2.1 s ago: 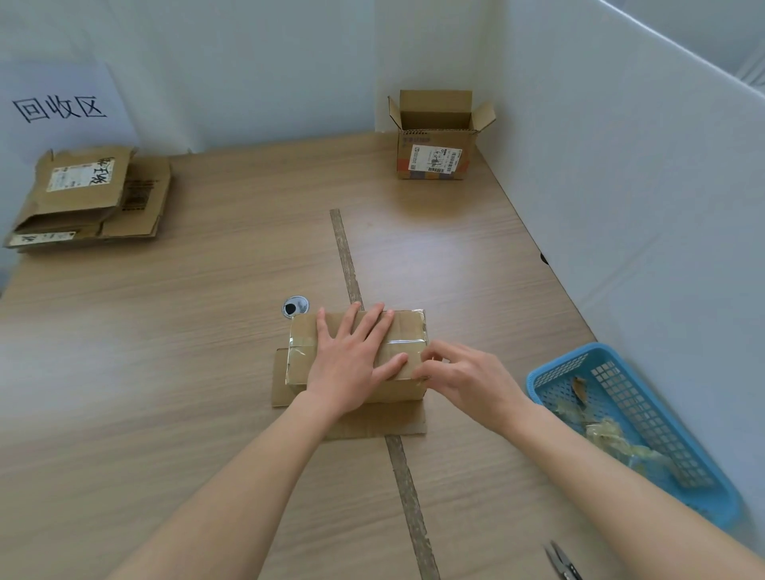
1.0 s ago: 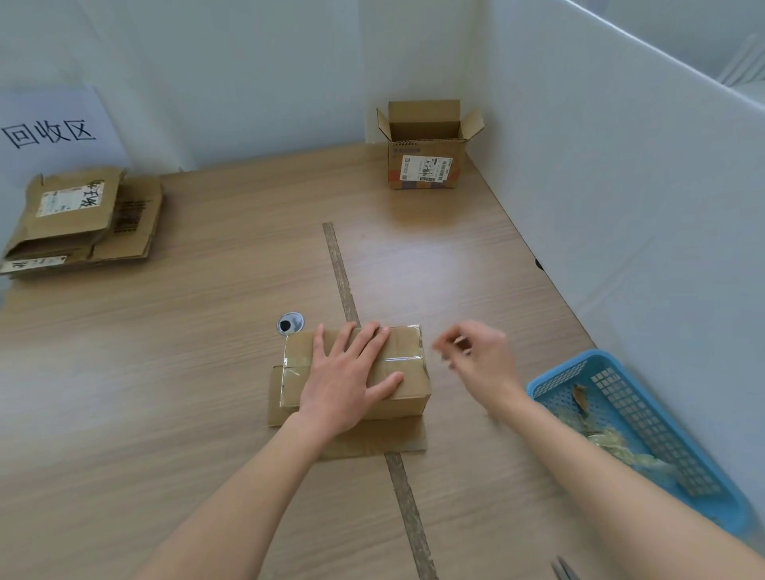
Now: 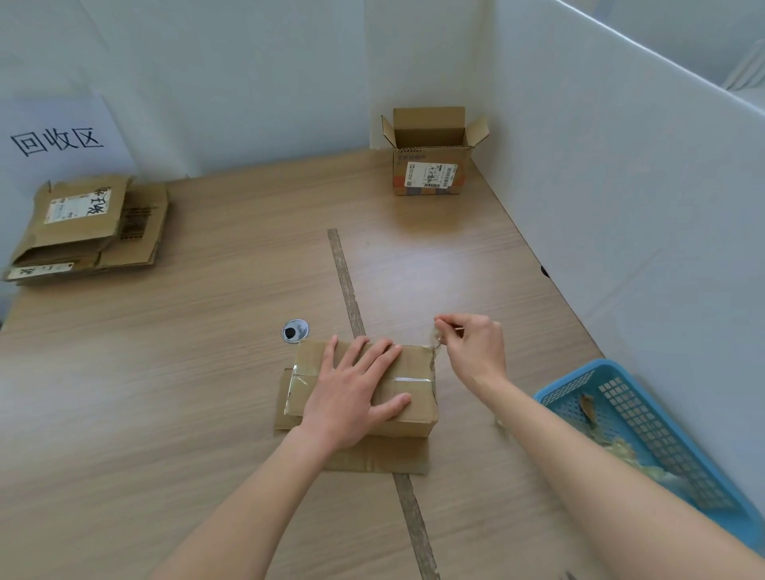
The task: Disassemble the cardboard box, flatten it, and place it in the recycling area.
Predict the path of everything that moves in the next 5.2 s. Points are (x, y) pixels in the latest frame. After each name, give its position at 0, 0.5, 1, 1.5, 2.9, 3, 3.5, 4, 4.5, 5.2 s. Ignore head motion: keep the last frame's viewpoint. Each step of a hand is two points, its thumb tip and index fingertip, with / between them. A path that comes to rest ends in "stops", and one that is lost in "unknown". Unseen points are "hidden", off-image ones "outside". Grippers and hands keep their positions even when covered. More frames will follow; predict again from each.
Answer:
small plain brown cardboard box: (360, 398) (359, 399) (360, 399) (362, 398) (395, 400) (396, 400) (395, 401) (394, 400) (390, 403) (392, 409)
left hand: (407, 392)/(396, 344) (408, 393)/(398, 345) (408, 395)/(399, 345) (408, 394)/(400, 346) (482, 399)/(470, 364) (481, 398)/(469, 363) (479, 398)/(468, 363) (481, 397)/(468, 364) (455, 461)/(456, 354) (462, 461)/(455, 362)
right hand: (440, 321)/(437, 319) (427, 347)/(418, 343) (432, 352)/(443, 340) (432, 361)/(432, 355) (605, 422)/(603, 423) (609, 426)/(610, 426) (585, 412)/(603, 426) (595, 416)/(580, 395) (467, 418)/(470, 376) (469, 421)/(468, 396)

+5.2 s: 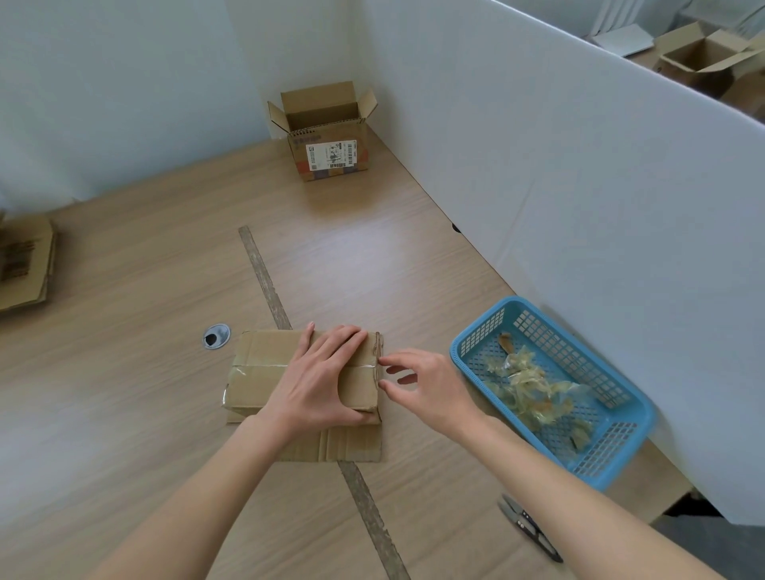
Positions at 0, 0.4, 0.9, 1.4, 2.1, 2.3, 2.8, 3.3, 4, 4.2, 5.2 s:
long strip of clear packing tape: (265, 366) (265, 366) (265, 366) (265, 366) (265, 366) (265, 366) (265, 366) (265, 366) (265, 366) (265, 366) (319, 362)
left hand: (379, 418)/(362, 327) (378, 416)/(361, 327) (379, 415)/(361, 326) (379, 416)/(362, 327) (378, 415)/(360, 327) (377, 416)/(359, 327) (378, 414)/(359, 327) (378, 413)/(359, 327) (377, 415)/(358, 327) (377, 414)/(357, 327) (365, 384)/(336, 333)
right hand: (383, 380)/(380, 357) (380, 376)/(377, 356) (378, 363)/(374, 354) (396, 358)/(393, 360) (381, 377)/(376, 365) (380, 378)/(377, 371) (380, 376)/(380, 367) (378, 369)/(376, 359) (391, 365)/(391, 367) (397, 360)/(386, 341) (374, 351)/(350, 343)

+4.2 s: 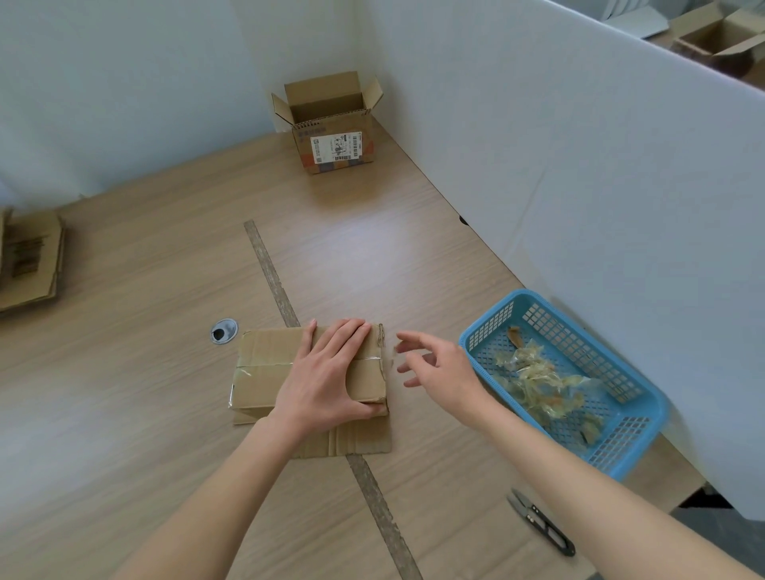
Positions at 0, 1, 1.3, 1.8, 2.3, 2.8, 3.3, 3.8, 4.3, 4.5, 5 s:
small plain brown cardboard box: (310, 381) (304, 383) (301, 385) (299, 384) (329, 388) (349, 400) (339, 414) (324, 412) (320, 408) stops
long strip of clear packing tape: (270, 365) (353, 357) (339, 359) (336, 356) (347, 389) (355, 329) (377, 342) (342, 377) (366, 340) (373, 339) (381, 342)
left hand: (385, 409)/(365, 321) (374, 378)/(344, 327) (362, 384)/(325, 325) (353, 390)/(329, 320) (325, 382)/(279, 362) (328, 394)/(314, 336) (345, 437)/(317, 341) (327, 435)/(322, 340) (321, 432)/(321, 339) stops
right hand: (405, 354)/(394, 335) (382, 345)/(358, 337) (353, 372)/(346, 353) (343, 339)/(350, 338) (357, 374)/(366, 373) (362, 324)/(371, 324) (390, 317)/(396, 316) (340, 390)/(329, 373) (360, 348)/(357, 333) (357, 357)/(359, 331) (382, 332)/(367, 331)

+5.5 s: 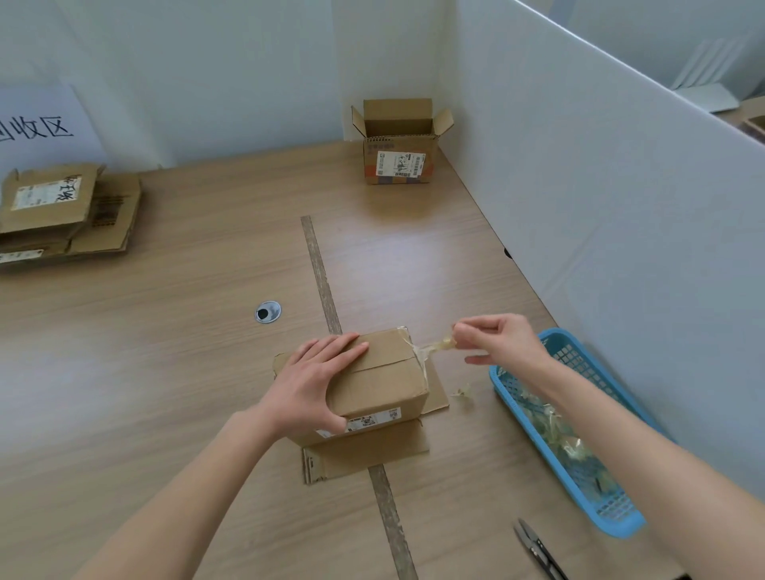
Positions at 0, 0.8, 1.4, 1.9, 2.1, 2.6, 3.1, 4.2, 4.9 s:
small plain brown cardboard box: (356, 397) (349, 397) (346, 403) (348, 415) (349, 415) (350, 415) (342, 420) (348, 421) (350, 424)
long strip of clear packing tape: (438, 347) (408, 350) (432, 369) (423, 343) (407, 352) (421, 339) (385, 396) (471, 375) (560, 396)
left hand: (344, 422)/(366, 339) (342, 426)/(363, 342) (334, 431)/(364, 349) (329, 437)/(369, 364) (331, 440)/(369, 363) (345, 444)/(368, 363) (350, 447)/(364, 363) (351, 447)/(360, 363) (354, 448)/(356, 365)
right hand: (455, 333)/(453, 325) (414, 359)/(417, 371) (451, 358)/(434, 353) (425, 333)/(422, 332) (400, 350)/(398, 342) (427, 337)/(426, 317) (383, 428)/(385, 394) (461, 381)/(463, 365) (583, 393)/(567, 381)

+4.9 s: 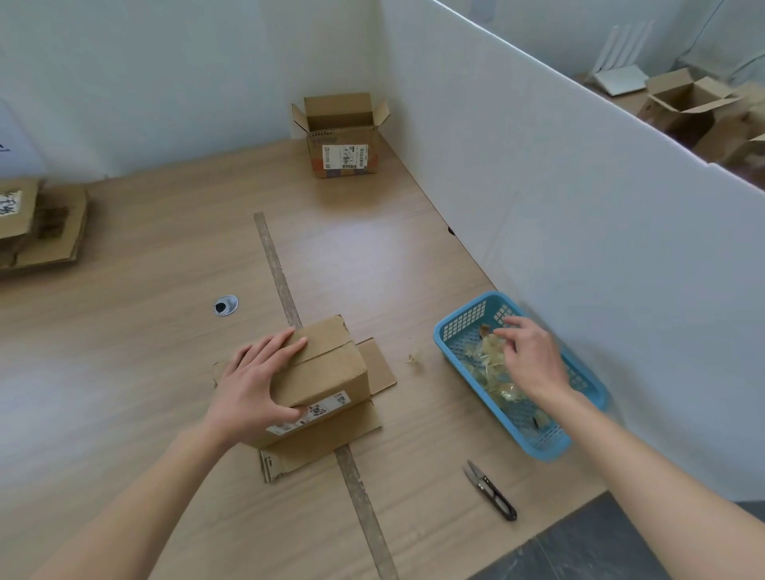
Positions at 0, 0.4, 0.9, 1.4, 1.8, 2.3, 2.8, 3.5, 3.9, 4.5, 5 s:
small plain brown cardboard box: (301, 389) (298, 392) (294, 398) (316, 383) (320, 381) (263, 323) (284, 352) (292, 401) (295, 403) (295, 401) (298, 408)
left hand: (305, 409)/(304, 336) (308, 413)/(298, 339) (259, 384)/(226, 351) (294, 389)/(246, 352) (291, 390)/(236, 323) (166, 336)/(177, 314) (206, 415)/(238, 385) (282, 417)/(270, 419) (293, 415)/(264, 381) (287, 406)/(264, 372) (282, 437)/(226, 406)
right hand: (509, 340)/(497, 333) (494, 340)/(496, 319) (311, 407)/(304, 349) (325, 441)/(351, 418) (342, 374)/(373, 298) (349, 320)/(323, 252) (364, 340)/(374, 325) (306, 437)/(302, 366) (305, 390)/(305, 357) (305, 385)/(302, 351) (335, 411)/(339, 364)

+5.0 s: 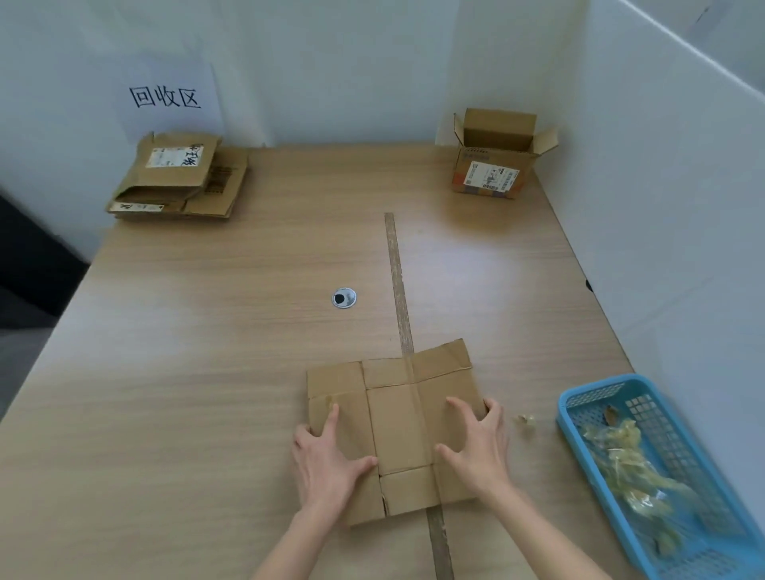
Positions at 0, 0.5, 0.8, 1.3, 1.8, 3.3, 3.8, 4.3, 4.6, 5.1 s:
small plain brown cardboard box: (399, 431) (239, 377) outside outside outside (163, 166) (168, 176) (171, 173) (173, 161) (173, 161)
left hand: (380, 456)/(333, 403) (200, 434)/(112, 338) outside unknown
right hand: (435, 447)/(449, 400) (348, 378)/(343, 315) outside outside outside (184, 165)/(214, 152) (189, 176)/(210, 161) (190, 172)/(212, 160) (156, 177)/(172, 157) (92, 156)/(139, 117)

